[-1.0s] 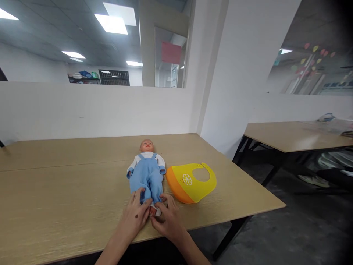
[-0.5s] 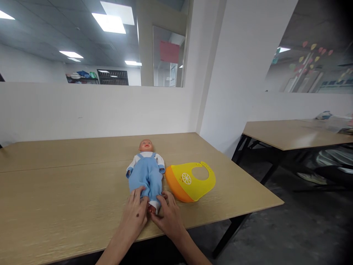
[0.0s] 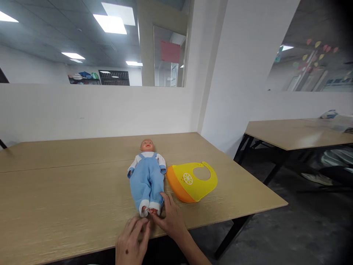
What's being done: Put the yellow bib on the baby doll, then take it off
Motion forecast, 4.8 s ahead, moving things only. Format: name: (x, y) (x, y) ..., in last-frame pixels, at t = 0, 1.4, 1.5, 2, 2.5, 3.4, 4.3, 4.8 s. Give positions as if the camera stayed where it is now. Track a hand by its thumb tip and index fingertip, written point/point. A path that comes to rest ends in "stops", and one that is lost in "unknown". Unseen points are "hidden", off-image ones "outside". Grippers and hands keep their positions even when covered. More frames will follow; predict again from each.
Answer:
left hand: (146, 221)/(148, 216) (150, 207)/(149, 202) (149, 206)/(148, 201) (144, 206)/(145, 202) (141, 211)/(142, 205) (145, 209)/(145, 205) (145, 213)/(145, 215) (146, 215)/(145, 219)

